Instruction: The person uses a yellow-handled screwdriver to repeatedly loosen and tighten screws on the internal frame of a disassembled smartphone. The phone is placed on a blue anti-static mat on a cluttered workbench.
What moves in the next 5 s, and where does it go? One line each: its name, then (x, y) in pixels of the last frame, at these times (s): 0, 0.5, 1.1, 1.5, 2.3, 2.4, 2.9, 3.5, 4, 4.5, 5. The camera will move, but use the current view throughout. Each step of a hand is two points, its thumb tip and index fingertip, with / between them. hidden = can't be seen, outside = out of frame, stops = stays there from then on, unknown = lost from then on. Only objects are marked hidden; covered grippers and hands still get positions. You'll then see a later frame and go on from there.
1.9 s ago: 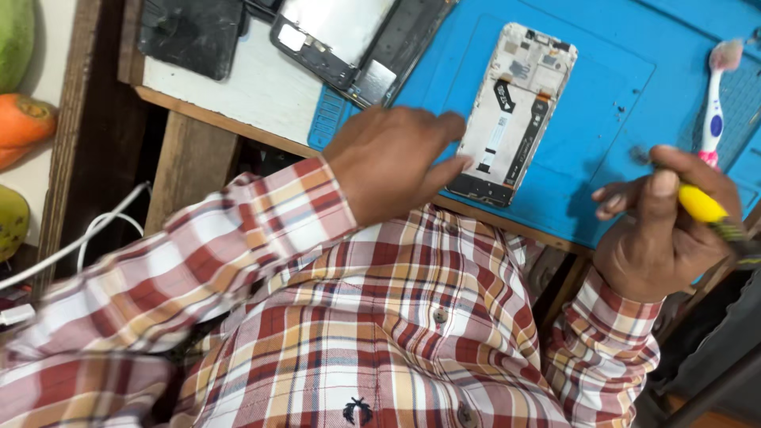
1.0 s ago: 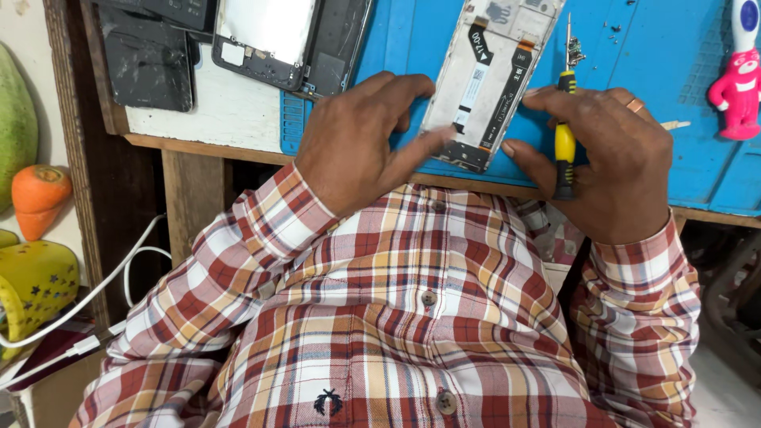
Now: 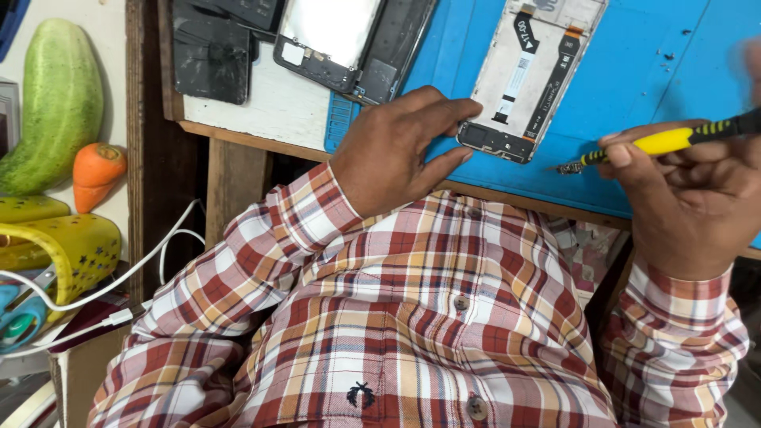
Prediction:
yellow and black screwdriver: (661, 143) (663, 153) (639, 149) (651, 145) (631, 141) (631, 131) (620, 125) (614, 118) (617, 116) (621, 115) (624, 120)
silver smartphone internal frame: (531, 67) (529, 56) (521, 32) stops
left hand: (471, 154)/(478, 102) (469, 143)/(474, 110) (470, 141)/(473, 110) (473, 139)/(474, 107) stops
right hand: (630, 146)/(673, 109) (625, 150)/(755, 129) (602, 152)/(724, 128) (617, 152)/outside (595, 125)/(746, 71) (600, 142)/(741, 119) (589, 134)/(712, 119) (579, 135)/(710, 73) (564, 132)/(698, 76) (569, 132)/(710, 71) (569, 135)/(713, 68)

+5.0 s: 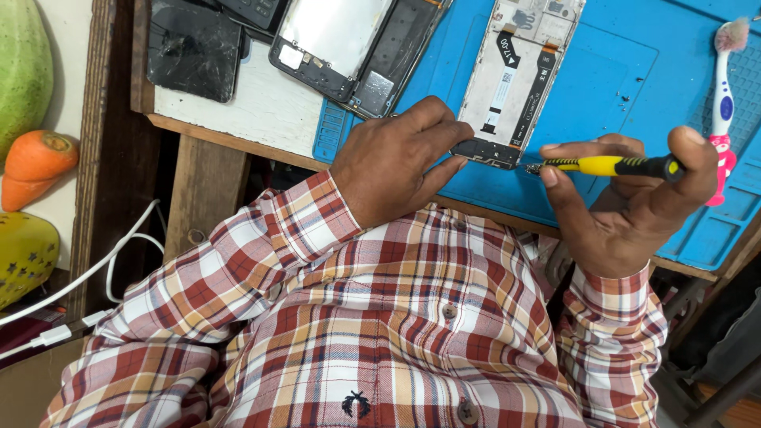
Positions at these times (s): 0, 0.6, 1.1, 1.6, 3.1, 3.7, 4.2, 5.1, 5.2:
yellow and black screwdriver: (598, 165) (616, 149) (601, 152) (610, 142) (636, 143) (613, 149) (595, 163) (605, 148) (606, 145)
left hand: (464, 165)/(465, 133) (465, 164)/(466, 132) (466, 165)/(466, 132) (467, 166)/(466, 129) (501, 177)/(509, 150) (497, 174)/(494, 143) stops
right hand: (546, 172)/(675, 135) (558, 161)/(697, 139) (545, 169)/(689, 141) (544, 166)/(688, 127) (589, 168)/(722, 155) (570, 167)/(708, 135) (546, 173)/(670, 154) (543, 168)/(697, 135) (550, 163)/(695, 129)

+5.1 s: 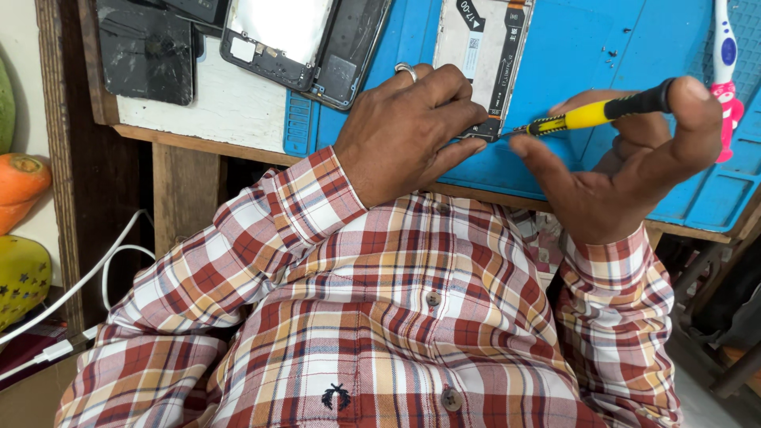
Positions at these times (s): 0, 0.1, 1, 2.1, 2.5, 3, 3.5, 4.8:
yellow and black screwdriver: (586, 115) (587, 112) (650, 104) (626, 105) (604, 109) (608, 110) (603, 107) (590, 100)
silver smartphone internal frame: (479, 44) (479, 44) (479, 44) (475, 47) (479, 41) (480, 37) (485, 30) (484, 25)
left hand: (481, 150)/(473, 119) (482, 149)/(474, 118) (483, 152)/(478, 119) (473, 152)/(468, 119) (468, 147)/(467, 116) (469, 140)/(468, 111) (468, 133)/(470, 102) (468, 133)/(466, 101)
right hand: (527, 142)/(678, 94) (534, 135)/(677, 87) (576, 125)/(754, 101) (567, 137)/(733, 105) (551, 133)/(698, 93) (555, 132)/(634, 85) (551, 130)/(697, 88) (541, 126)/(680, 83)

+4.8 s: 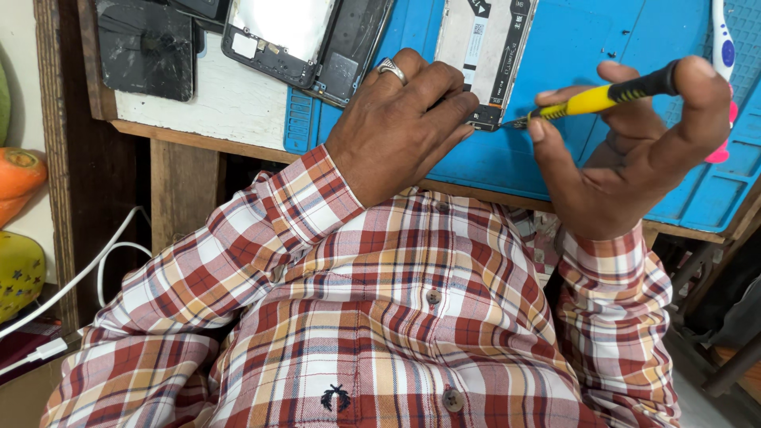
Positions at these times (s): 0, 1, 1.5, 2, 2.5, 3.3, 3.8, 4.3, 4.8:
yellow and black screwdriver: (590, 101) (644, 93) (669, 60) (661, 71) (733, 68) (583, 25) (550, 44) (535, 63) (528, 62)
silver smartphone internal frame: (486, 33) (486, 33) (486, 33) (486, 33) (486, 33) (486, 33) (486, 33) (486, 14) (487, 16)
left hand: (468, 133)/(467, 101) (471, 134)/(470, 104) (481, 145)/(496, 104) (502, 129)/(532, 101) (508, 129)/(520, 81) (431, 117)/(433, 81) (441, 124)/(440, 89) stops
right hand: (541, 127)/(680, 84) (580, 105)/(740, 95) (624, 102)/outside (630, 107)/(693, 90) (654, 90)/(664, 87) (534, 89)/(665, 41) (505, 75)/(627, 33) (500, 81)/(622, 40) (492, 89)/(616, 30)

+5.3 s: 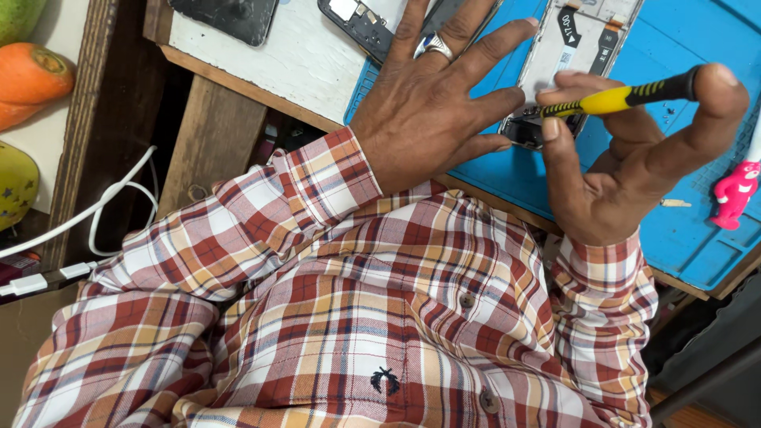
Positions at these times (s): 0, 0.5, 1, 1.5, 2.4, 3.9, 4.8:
right hand: (549, 124)/(712, 98) (543, 122)/(706, 91) (535, 123)/(711, 87) (539, 124)/(701, 87) (541, 119)/(697, 87) (546, 119)/(696, 93) (543, 116)/(702, 104)

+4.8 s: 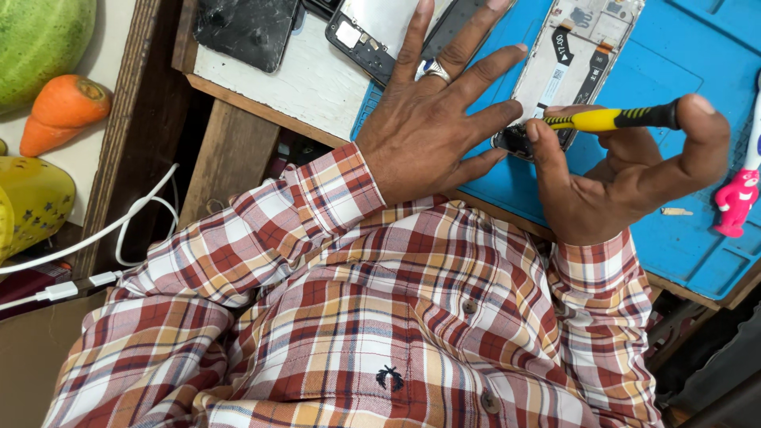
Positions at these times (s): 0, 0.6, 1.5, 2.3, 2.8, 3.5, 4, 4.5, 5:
left hand: (497, 152)/(498, 116) (496, 152)/(495, 117) (489, 159)/(482, 127) (657, 195)/(706, 135) (489, 167)/(492, 132) (491, 158)/(495, 129) (493, 157)/(490, 129) stops
right hand: (538, 132)/(678, 117) (534, 133)/(679, 103) (535, 131)/(674, 101) (542, 139)/(685, 108) (534, 136)/(675, 110) (544, 138)/(681, 115) (543, 137)/(681, 117) (541, 139)/(672, 118) (540, 139)/(667, 120)

